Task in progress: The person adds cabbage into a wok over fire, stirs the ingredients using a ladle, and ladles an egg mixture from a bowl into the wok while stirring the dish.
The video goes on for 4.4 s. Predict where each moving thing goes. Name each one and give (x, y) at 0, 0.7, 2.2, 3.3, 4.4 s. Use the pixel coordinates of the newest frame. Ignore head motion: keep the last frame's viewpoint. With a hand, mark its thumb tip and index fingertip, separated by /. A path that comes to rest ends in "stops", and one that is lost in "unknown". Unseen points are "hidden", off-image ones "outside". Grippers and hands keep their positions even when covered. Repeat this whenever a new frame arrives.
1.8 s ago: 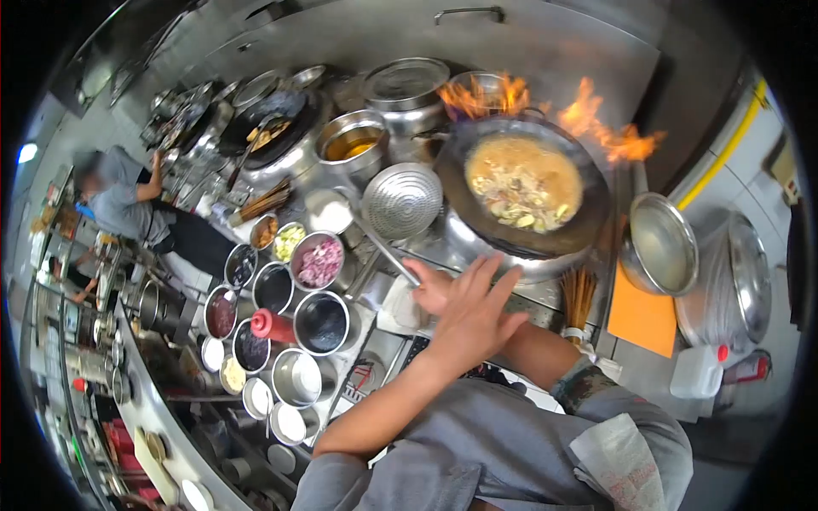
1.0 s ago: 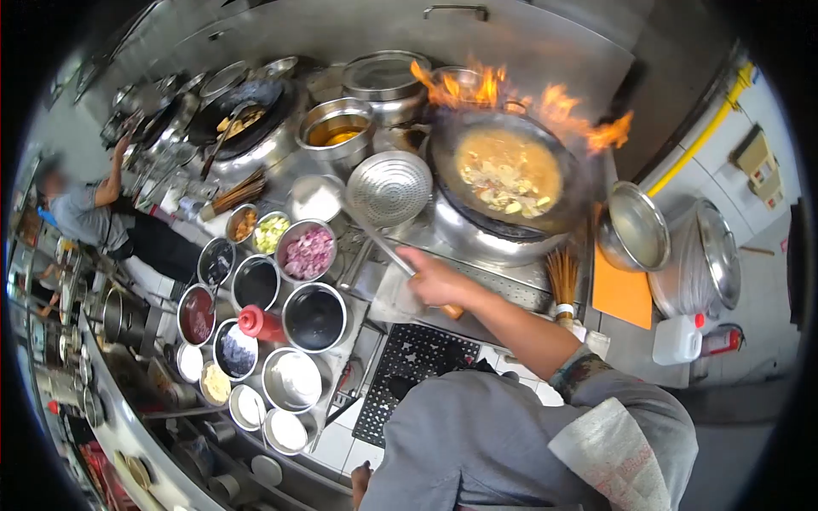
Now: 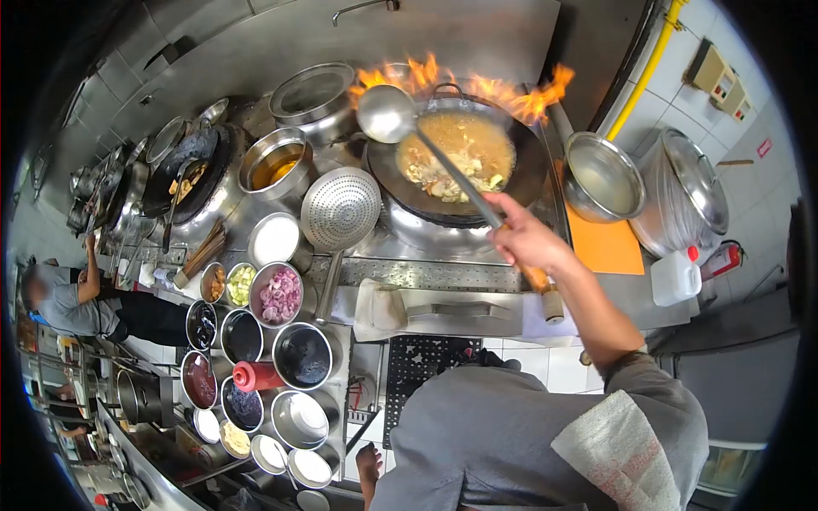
long steel ladle with wooden handle: (450, 169) (486, 178) (530, 182) (451, 70) (342, 167)
left hand: (372, 444)/(375, 446) (374, 440)/(378, 444) (368, 435)/(370, 437) (387, 455)/(384, 456) (408, 452)/(417, 455)
right hand: (487, 239)/(480, 202) (519, 214)/(507, 195) (563, 223)/(552, 204) (465, 84)/(463, 87) (402, 199)/(371, 168)

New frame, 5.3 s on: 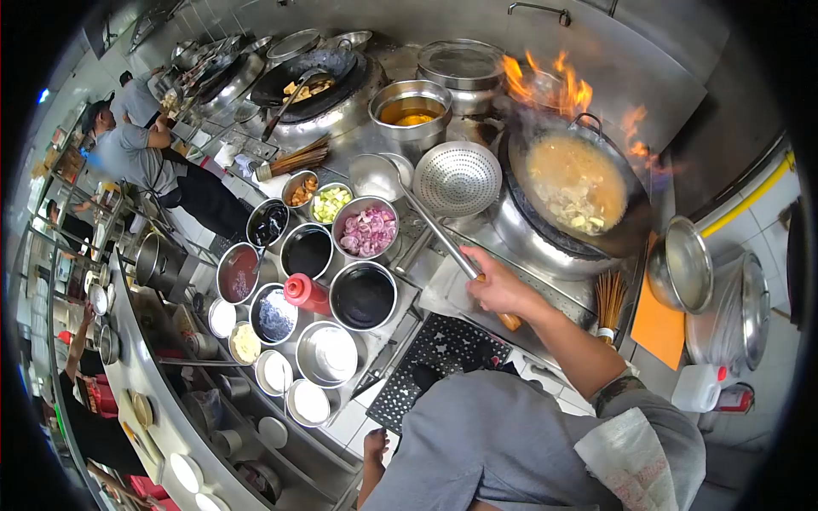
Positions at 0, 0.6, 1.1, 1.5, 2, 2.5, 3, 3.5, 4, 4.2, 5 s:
left hand: (384, 427)/(386, 430) (405, 422)/(408, 419) (417, 419)/(423, 409) (417, 419)/(422, 411) (416, 421)/(421, 414) (414, 421)/(420, 414) (412, 422)/(417, 416) stops

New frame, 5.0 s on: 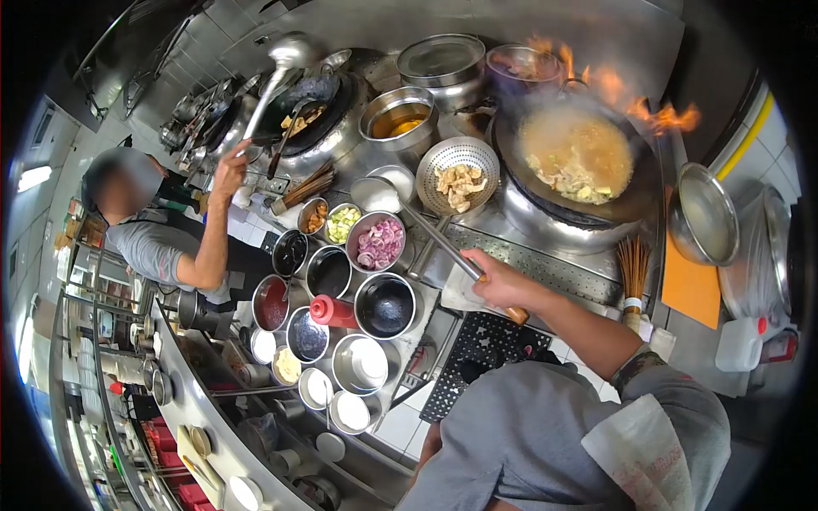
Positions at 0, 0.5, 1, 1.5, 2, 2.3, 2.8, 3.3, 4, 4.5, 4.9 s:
long steel ladle with wooden handle: (431, 230) (431, 232) (451, 215) (599, 184) (638, 201) (633, 198) (640, 199) (654, 196) (624, 191) (628, 181) (500, 191)
left hand: (445, 419)/(451, 417) (444, 421)/(449, 420) (444, 419)/(450, 419) (455, 395)/(458, 396) (458, 389)/(460, 392) (457, 392)/(458, 394) (454, 394)/(455, 397) (451, 395)/(452, 398) (446, 400)/(448, 405) (442, 410)/(442, 414) (436, 411)/(439, 415)
right hand: (478, 288)/(467, 256) (474, 286)/(463, 254) (491, 256)/(477, 236) (626, 253)/(621, 224) (655, 259)/(652, 229) (652, 257)/(648, 228) (654, 258)/(652, 230) (661, 269)/(667, 236) (654, 261)/(649, 222) (655, 264)/(653, 223) (555, 265)/(544, 223)

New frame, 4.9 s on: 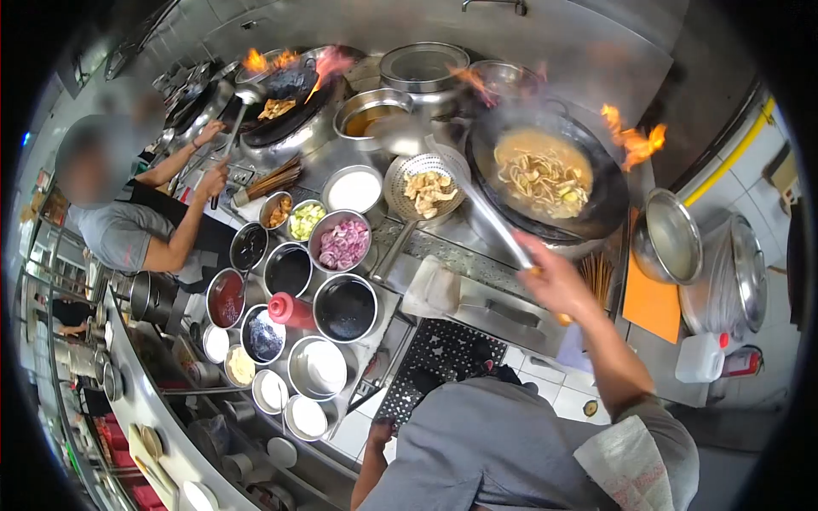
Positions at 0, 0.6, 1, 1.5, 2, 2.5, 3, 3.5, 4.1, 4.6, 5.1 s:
long steel ladle with wooden handle: (476, 198) (404, 225) (407, 222) (403, 224) (401, 233) (400, 233) (406, 231) (496, 195) (590, 202) (608, 215) (608, 209)
left hand: (393, 418)/(395, 422) (402, 439)/(403, 441) (391, 419)/(394, 421) (400, 435)/(404, 435) (397, 428)/(400, 430) (395, 433)/(399, 434) (395, 428)/(400, 431) (405, 417)/(404, 419) (405, 407)/(402, 404) (404, 401)/(404, 404) (403, 401)/(404, 405)
right hand: (525, 275)/(517, 233) (448, 281)/(437, 247) (447, 279)/(438, 243) (444, 287)/(435, 251) (440, 293)/(432, 257) (439, 291)/(432, 255) (443, 280)/(433, 251) (546, 254)/(530, 231) (607, 262)/(607, 236) (622, 275)/(622, 250) (616, 264)/(617, 238)

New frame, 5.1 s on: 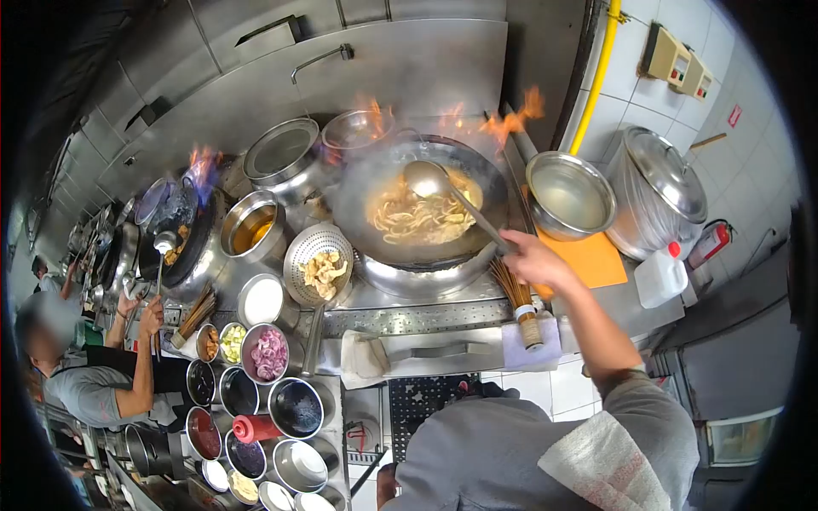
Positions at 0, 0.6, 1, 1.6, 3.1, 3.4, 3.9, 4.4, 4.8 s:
long steel ladle with wooden handle: (478, 216) (459, 224) (461, 221) (475, 209) (360, 253) (301, 327) (300, 317) (316, 322) (303, 325)
left hand: (398, 458)/(402, 460) (397, 462)/(401, 465) (394, 464)/(399, 467) (395, 462)/(399, 465) (403, 476)/(406, 478) (391, 475)/(398, 475) (417, 478)/(421, 481) (410, 477)/(412, 477) (409, 483)/(412, 483)
right hand: (509, 263)/(501, 236) (503, 269)/(493, 243) (506, 268)/(497, 241) (512, 261)/(505, 233) (433, 311)/(416, 276) (355, 353)/(335, 329) (361, 341)/(339, 318) (360, 346)/(340, 322) (352, 353)/(337, 327)

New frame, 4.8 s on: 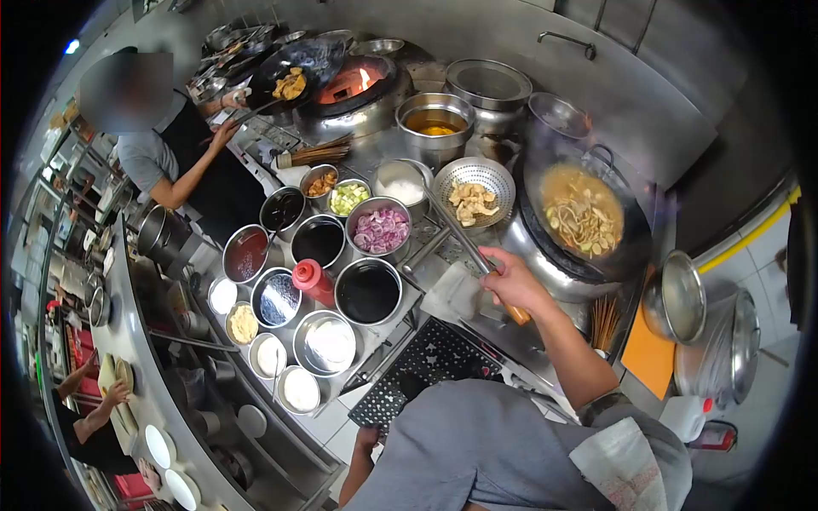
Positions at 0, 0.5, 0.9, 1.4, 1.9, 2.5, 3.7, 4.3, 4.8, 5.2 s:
long steel ladle with wooden handle: (455, 227) (461, 230) (456, 230) (457, 227) (468, 225) (604, 238) (625, 255) (641, 255) (630, 260) (628, 268)
left hand: (381, 425)/(383, 426) (380, 423)/(383, 426) (381, 421)/(384, 425) (378, 423)/(381, 425) (380, 425)/(385, 429) (386, 407)/(383, 410) (393, 407)/(392, 408) (611, 284)/(605, 271) (601, 291)/(589, 285) (594, 292)/(581, 288)
right hand: (481, 281)/(480, 251) (488, 277)/(484, 251) (486, 282)/(481, 253) (487, 279)/(481, 250) (499, 266)/(489, 248) (619, 298)/(615, 279) (631, 310)/(633, 291) (642, 312)/(644, 292) (637, 318)/(639, 294) (634, 327)/(637, 304)

